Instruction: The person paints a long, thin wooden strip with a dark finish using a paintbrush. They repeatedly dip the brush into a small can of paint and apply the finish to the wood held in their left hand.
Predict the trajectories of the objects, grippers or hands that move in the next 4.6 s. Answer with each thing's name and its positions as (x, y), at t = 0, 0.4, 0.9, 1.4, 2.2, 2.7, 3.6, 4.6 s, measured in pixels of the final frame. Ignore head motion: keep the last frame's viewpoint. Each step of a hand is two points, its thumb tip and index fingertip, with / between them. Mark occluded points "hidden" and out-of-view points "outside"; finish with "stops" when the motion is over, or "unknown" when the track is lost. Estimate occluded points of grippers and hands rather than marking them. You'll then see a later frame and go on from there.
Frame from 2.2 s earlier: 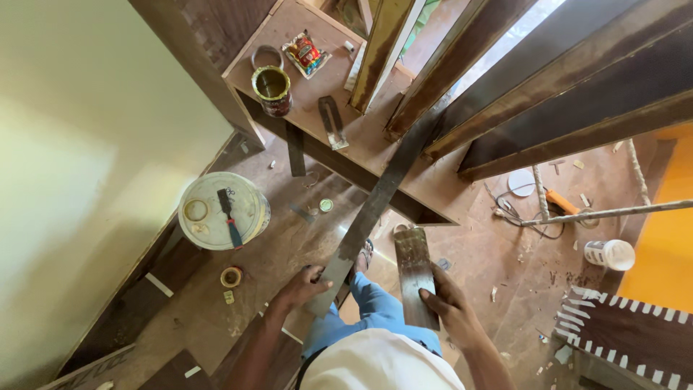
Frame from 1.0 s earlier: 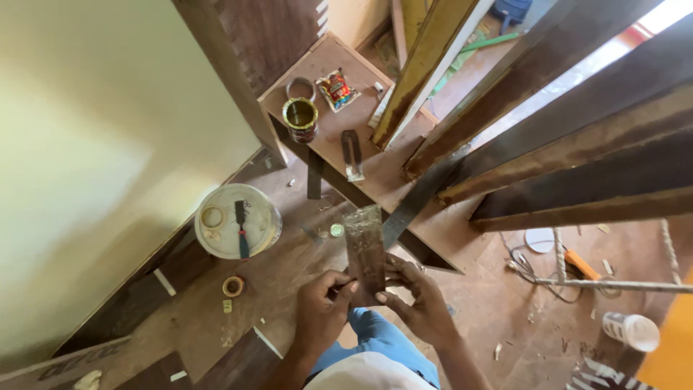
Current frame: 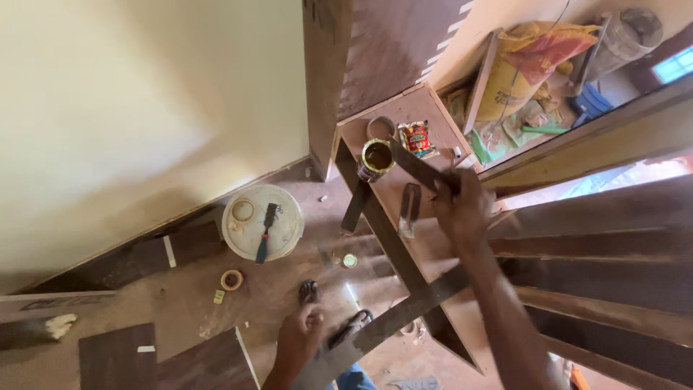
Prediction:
short flat dark spreader piece: (422, 171) (397, 151) (391, 140) (408, 158) (431, 184) (419, 184) (394, 172) (441, 233)
left hand: (323, 315)/(320, 307) (362, 215)/(338, 178) (390, 172)/(365, 134) (390, 166)/(372, 131) (388, 174)/(367, 143) (408, 209)/(409, 201) (391, 180)/(402, 179) (342, 286)/(354, 279)
right hand: (442, 184)/(446, 177) (409, 148)/(411, 138) (402, 133)/(402, 126) (395, 134)/(399, 131) (452, 203)/(456, 200) (431, 209)/(432, 200) (390, 194)/(407, 172) (432, 259)/(460, 222)

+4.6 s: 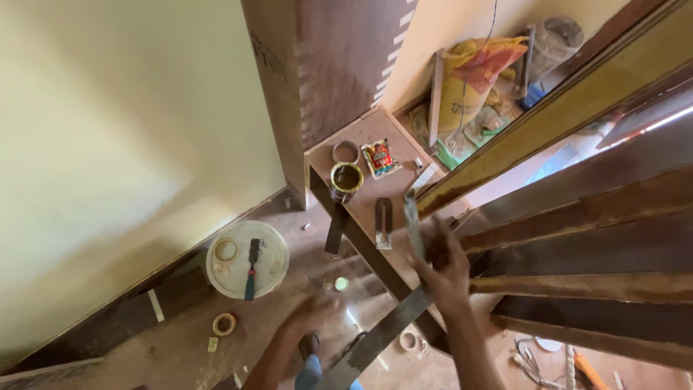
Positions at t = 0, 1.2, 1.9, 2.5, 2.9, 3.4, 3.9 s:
long thin dark wooden strip: (398, 319) (406, 293) (409, 293) (403, 292) (401, 287) (408, 290) (408, 290)
short flat dark spreader piece: (416, 233) (379, 365) outside (412, 377) outside (390, 379) (374, 373)
left hand: (338, 301)/(349, 293) (325, 383)/(334, 382) (329, 384)/(337, 383) (326, 362)/(335, 377) (343, 312)/(357, 341) (380, 298)/(390, 319) (386, 294)/(396, 316)
right hand: (411, 258)/(432, 220) (380, 389)/(380, 360) outside/(371, 379) outside/(405, 368) outside/(410, 384) outside/(387, 377) outside/(370, 367)

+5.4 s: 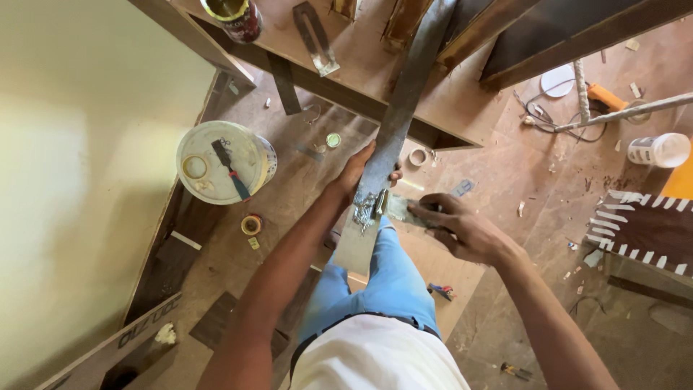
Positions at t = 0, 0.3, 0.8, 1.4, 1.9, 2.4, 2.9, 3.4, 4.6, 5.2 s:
long thin dark wooden strip: (395, 128) (393, 128) (365, 138) (354, 141) (350, 134) (351, 129) (350, 127) (345, 128) (361, 133) (362, 126)
short flat dark spreader piece: (417, 216) (419, 214) (386, 242) (391, 210) (398, 200) (382, 246) (398, 230) (394, 207) (403, 204) (381, 285)
left hand: (372, 140)/(397, 158) (374, 141)/(398, 157) (376, 134)/(401, 145) (376, 130)/(403, 142) (377, 129)/(403, 141) (380, 121)/(403, 134) (380, 119)/(405, 135) (381, 120)/(405, 132) (381, 124)/(403, 138) (377, 127)/(396, 138)
right hand: (434, 237)/(410, 211) (429, 228)/(409, 205) (404, 253)/(383, 236) (405, 222)/(384, 202) (409, 213)/(391, 195) (402, 258)/(375, 239) (416, 254)/(386, 232) (403, 219)/(383, 200) (418, 221)/(399, 202) (406, 298)/(381, 283)

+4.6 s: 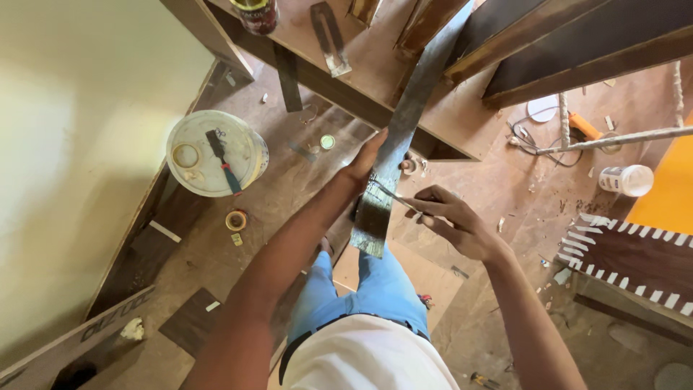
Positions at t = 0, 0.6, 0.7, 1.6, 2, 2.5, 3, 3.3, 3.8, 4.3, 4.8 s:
long thin dark wooden strip: (406, 121) (410, 113) (413, 124) (421, 217) (402, 245) (354, 234) stops
short flat dark spreader piece: (409, 206) (382, 287) (402, 280) (489, 247) (488, 248) (472, 235) (388, 177) (333, 167) (305, 129) outside outside
left hand: (387, 126)/(407, 142) (381, 129)/(400, 142) (378, 132)/(397, 147) (357, 208)/(350, 226) (336, 205)/(345, 208) (338, 207)/(343, 205) (371, 216)/(369, 187) (354, 190)/(349, 166) (320, 140)/(320, 124) (226, 8)/outside (239, 7)/outside
right hand: (424, 224)/(405, 204) (407, 301)/(381, 284) (431, 299)/(400, 282) (524, 262)/(495, 250) (519, 265)/(474, 244) (507, 249)/(464, 223) (398, 216)/(410, 161) (342, 200)/(364, 138) (316, 190)/(356, 103) (396, 185)/(418, 147) (417, 190)/(439, 164)

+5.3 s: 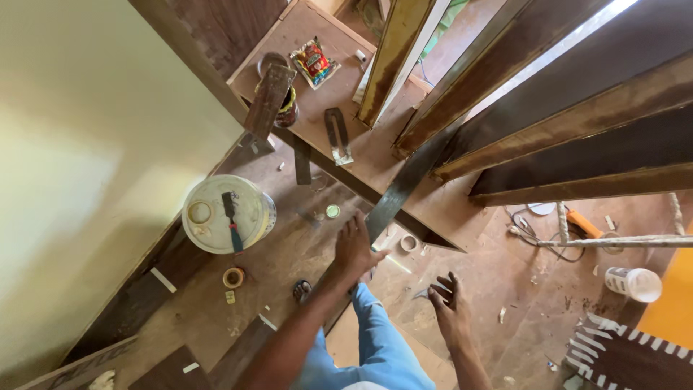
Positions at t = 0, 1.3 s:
long thin dark wooden strip: (377, 222) outside
left hand: (387, 250)/(354, 207) outside/(276, 359)
right hand: (432, 291)/(450, 273) (405, 229)/(370, 223)

